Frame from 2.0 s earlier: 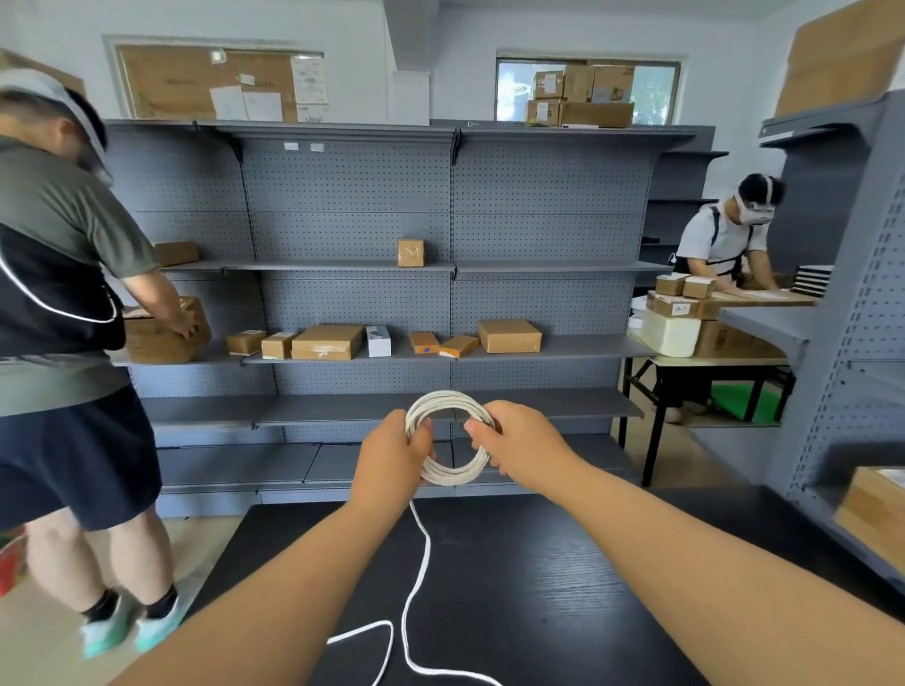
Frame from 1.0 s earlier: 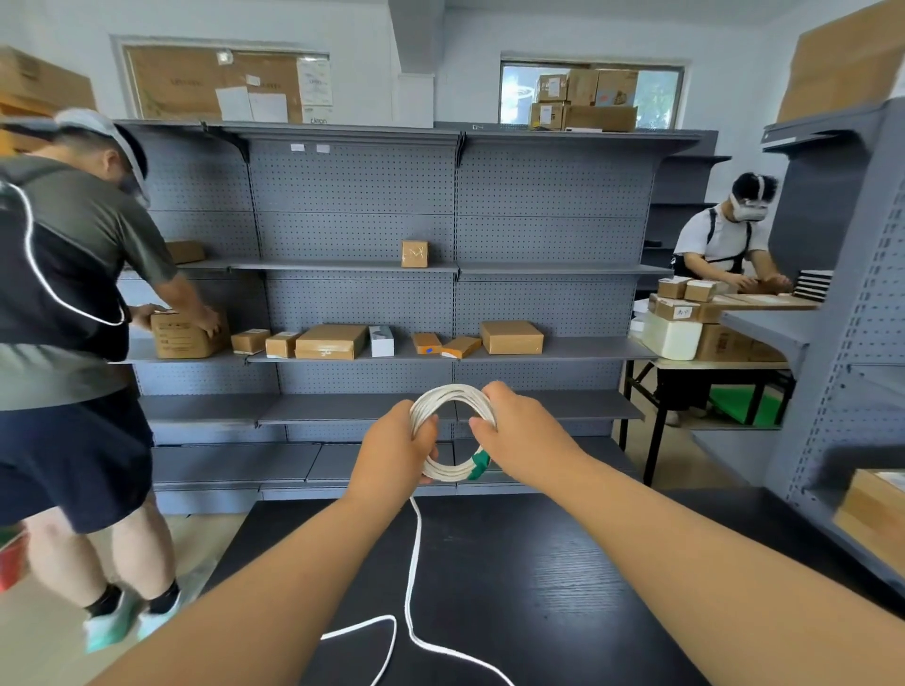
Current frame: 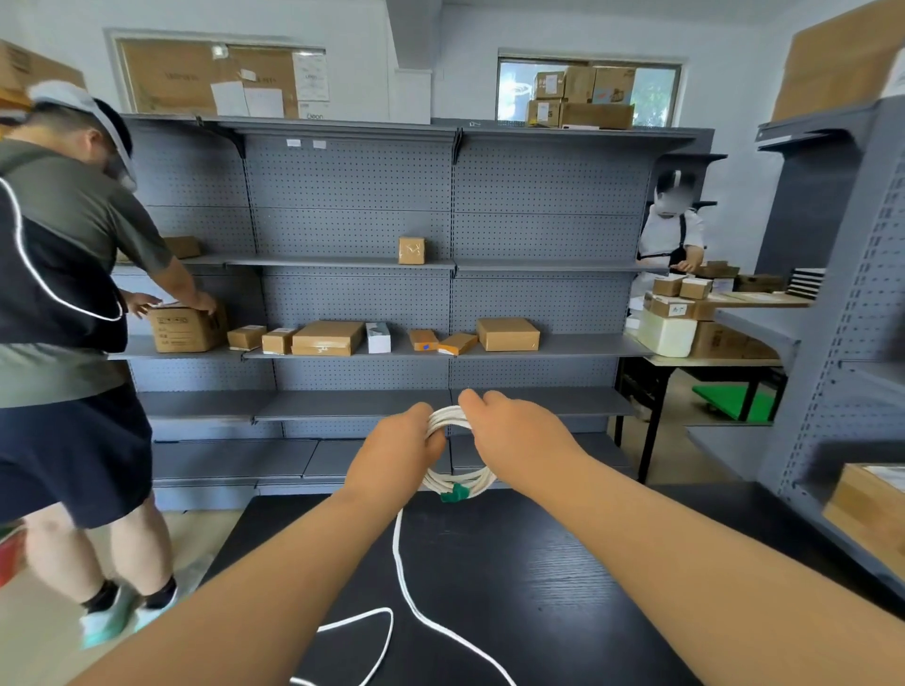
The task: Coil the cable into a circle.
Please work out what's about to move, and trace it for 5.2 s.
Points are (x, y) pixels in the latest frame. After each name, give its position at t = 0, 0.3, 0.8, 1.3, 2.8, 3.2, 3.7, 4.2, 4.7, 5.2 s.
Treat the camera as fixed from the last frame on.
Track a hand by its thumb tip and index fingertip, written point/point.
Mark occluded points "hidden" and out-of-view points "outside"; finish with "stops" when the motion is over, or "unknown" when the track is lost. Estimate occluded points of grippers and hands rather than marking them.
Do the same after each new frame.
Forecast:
white cable with green tie: (455, 453) (455, 442) (464, 452) (469, 438) (461, 433) (466, 452) (460, 449) (459, 462) (455, 447) (454, 419)
left hand: (436, 422)/(421, 433) (443, 416)/(435, 439) (451, 418)/(436, 435) (447, 402)/(447, 430) (435, 407)/(433, 403) (444, 418)/(436, 414) (437, 417)/(427, 422) (450, 425)/(444, 428) (444, 415)/(446, 419) (434, 402)/(428, 420)
right hand: (484, 420)/(470, 399) (486, 418)/(486, 416) (485, 423)/(481, 413) (493, 413)/(491, 403) (478, 405)/(484, 417) (481, 412)/(482, 411) (462, 422)/(466, 393) (465, 424)/(474, 422) (465, 416)/(469, 416) (474, 393)/(477, 389)

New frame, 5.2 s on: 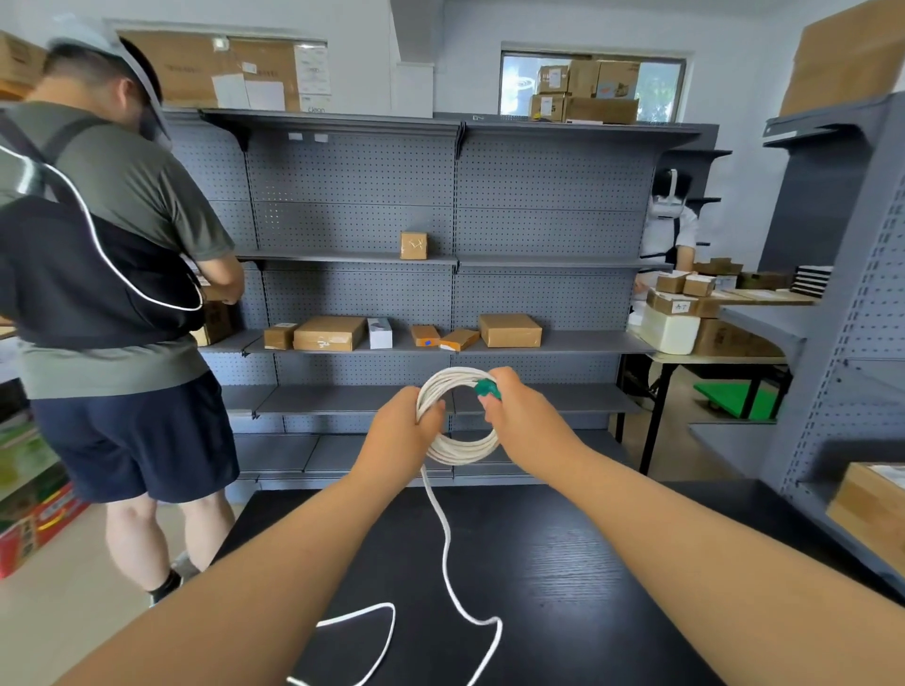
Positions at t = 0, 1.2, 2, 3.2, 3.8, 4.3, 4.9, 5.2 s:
white cable with green tie: (460, 416) (456, 424) (458, 414) (461, 418) (464, 467) (464, 467) (462, 451) (453, 472)
left hand: (439, 398)/(433, 416) (440, 394)/(431, 411) (436, 390)/(437, 405) (456, 392)/(437, 400) (464, 424)/(445, 455) (445, 398)/(450, 457) (426, 397)/(447, 434) (449, 406)/(438, 441)
right hand: (479, 390)/(482, 385) (477, 402)/(488, 413) (484, 394)/(484, 405) (482, 408)/(489, 406) (461, 440)/(478, 440) (450, 429)/(479, 438) (462, 401)/(474, 431) (456, 445)/(470, 444)

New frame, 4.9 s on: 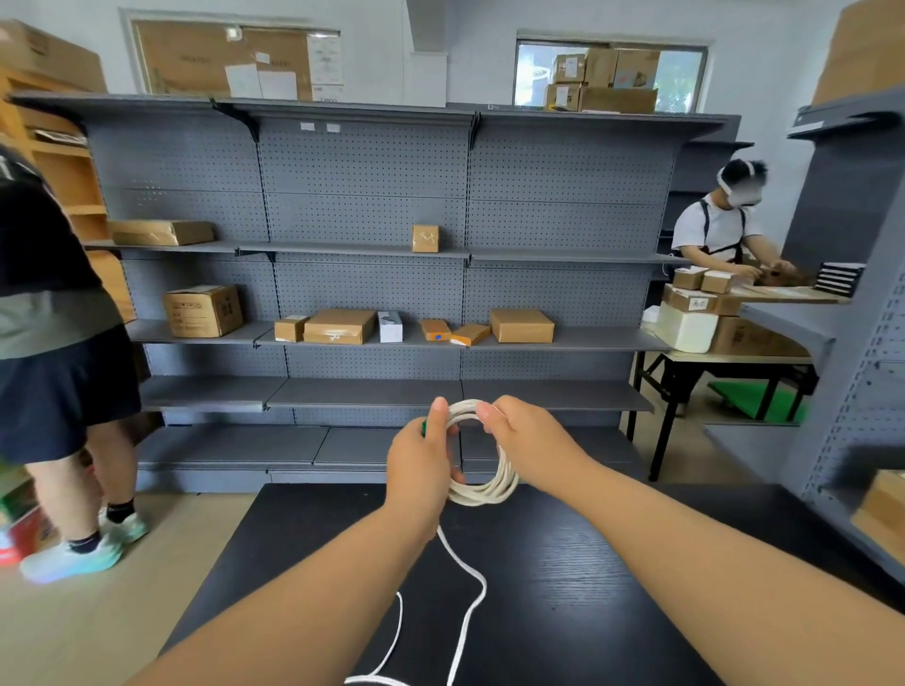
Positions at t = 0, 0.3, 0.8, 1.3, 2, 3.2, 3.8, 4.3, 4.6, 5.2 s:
white cable with green tie: (475, 453) (465, 474) (461, 473) (459, 467) (464, 471) (469, 483) (471, 441) (477, 458) (473, 449) (471, 429)
left hand: (438, 396)/(460, 434) (463, 406)/(451, 442) (430, 385)/(449, 452) (426, 384)/(444, 448) (465, 437)/(441, 440) (463, 442)/(458, 450) (457, 423)/(451, 432) (452, 428)/(442, 434) (456, 427)/(459, 443) (446, 412)/(450, 437)
right hand: (476, 401)/(488, 432) (469, 447)/(484, 446) (475, 436)/(484, 443) (477, 432)/(489, 446) (477, 441)/(477, 391) (480, 444)/(489, 447) (500, 416)/(504, 423) (491, 424)/(493, 413) (491, 410)/(492, 407) (499, 399)/(502, 406)

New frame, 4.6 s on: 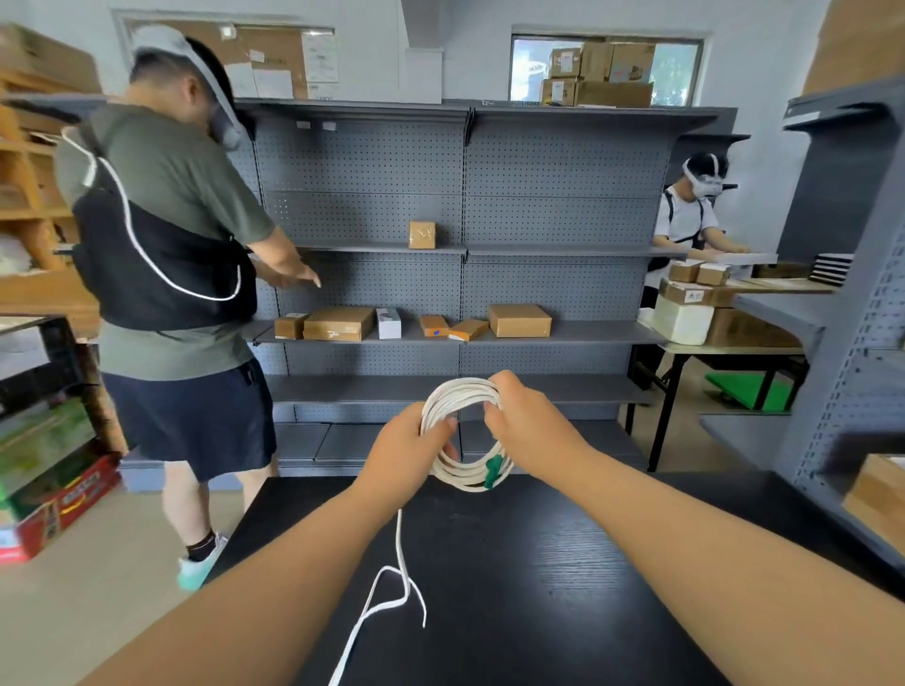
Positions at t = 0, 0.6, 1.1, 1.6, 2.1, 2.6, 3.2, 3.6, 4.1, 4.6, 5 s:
white cable with green tie: (467, 434) (465, 416) (462, 430) (470, 406) (473, 402) (468, 432) (458, 421) (464, 456) stops
left hand: (450, 413)/(453, 429) (441, 399)/(445, 424) (447, 397)/(430, 417) (442, 382)/(450, 403) (471, 400)/(465, 406) (457, 397)/(441, 406) (430, 403)/(438, 415) (438, 421)/(436, 426) (449, 422)/(439, 434) (435, 416)/(424, 427) (448, 413)/(434, 415)
right hand: (483, 397)/(486, 394) (492, 387)/(495, 393) (483, 404)/(492, 403) (503, 391)/(509, 394) (506, 390)/(513, 393) (486, 407)/(494, 388) (487, 409)/(489, 416) (471, 424)/(471, 400) (478, 423)/(489, 425) (467, 449)/(471, 405) (476, 422)/(487, 422)

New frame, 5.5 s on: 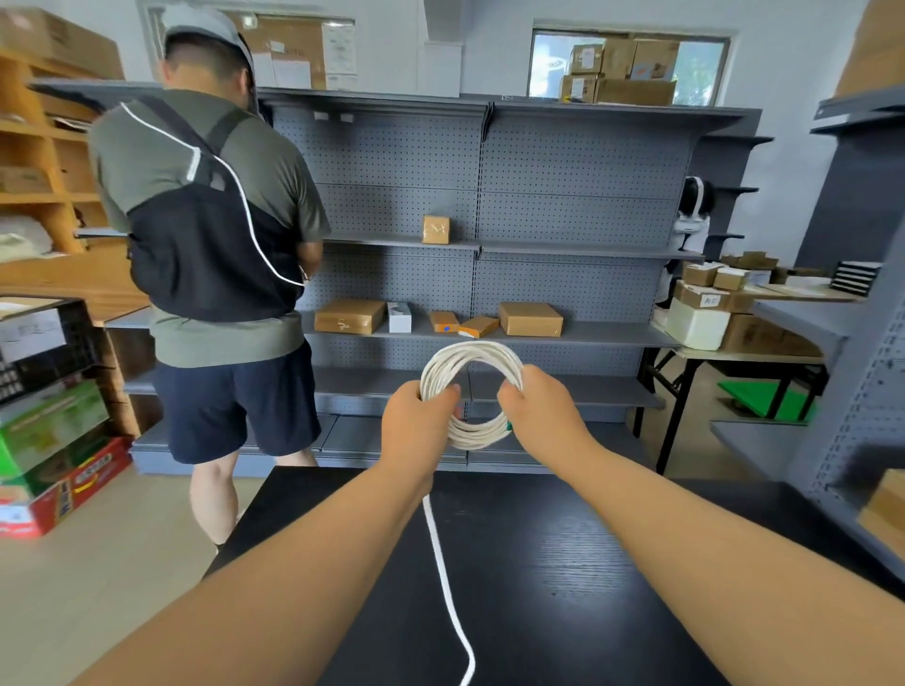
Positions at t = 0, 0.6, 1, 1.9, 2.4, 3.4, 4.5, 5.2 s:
white cable with green tie: (472, 395) (475, 418) (475, 403) (481, 419) (474, 420) (480, 441) (463, 460) (475, 447)
left hand: (452, 387)/(452, 405) (450, 394)/(441, 407) (442, 385)/(444, 403) (479, 413)/(467, 399) (447, 397)/(441, 404) (455, 408)/(444, 406) (444, 418)/(435, 415) (457, 419)/(451, 422)
right hand: (504, 383)/(510, 399) (500, 391)/(511, 394) (498, 396)/(502, 400) (509, 402)/(522, 397) (484, 405)/(508, 390) (493, 409)/(496, 390) (473, 444)/(482, 408) (497, 422)/(514, 423)

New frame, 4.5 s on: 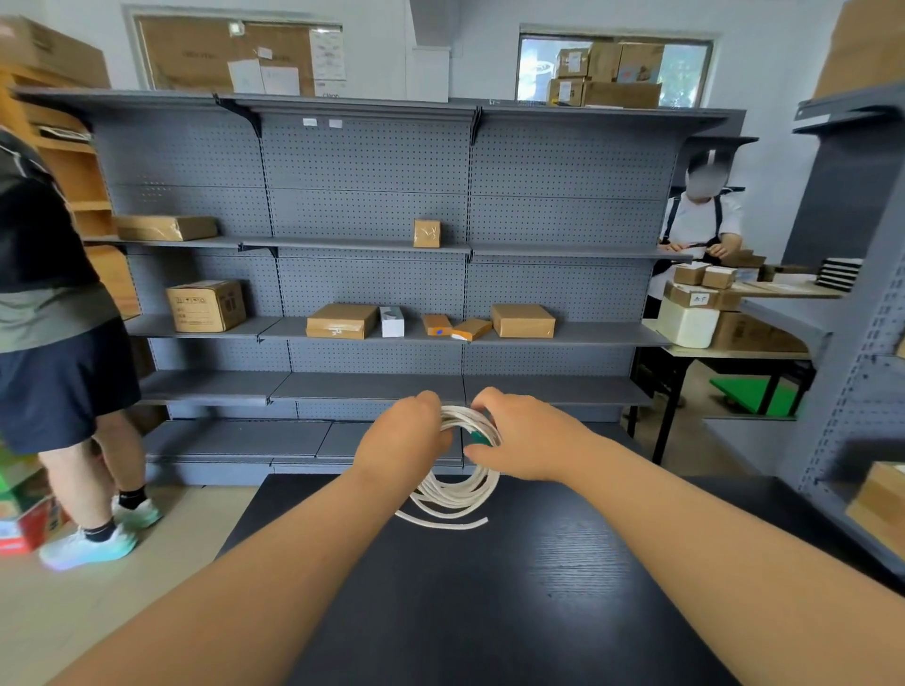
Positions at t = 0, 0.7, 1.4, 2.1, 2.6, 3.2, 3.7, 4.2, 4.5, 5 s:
white cable with green tie: (455, 464) (467, 450) (471, 450) (463, 448) (460, 418) (461, 427) (476, 436) (477, 447) (480, 453) (486, 443)
left hand: (435, 422)/(427, 419) (448, 422)/(442, 426) (451, 415)/(445, 409) (440, 411)/(436, 405) (445, 395)/(443, 403) (413, 387)/(435, 421) (430, 393)/(455, 403) (466, 372)/(475, 342) (480, 410)/(478, 384) (473, 400)/(473, 386)
right hand: (464, 447)/(474, 411) (488, 424)/(505, 425) (493, 415)/(499, 407) (484, 410)/(481, 406) (492, 402)/(499, 407) (481, 415)/(487, 419) (497, 417)/(497, 430) (496, 417)/(506, 425) (490, 416)/(500, 422) (504, 411)/(510, 422)

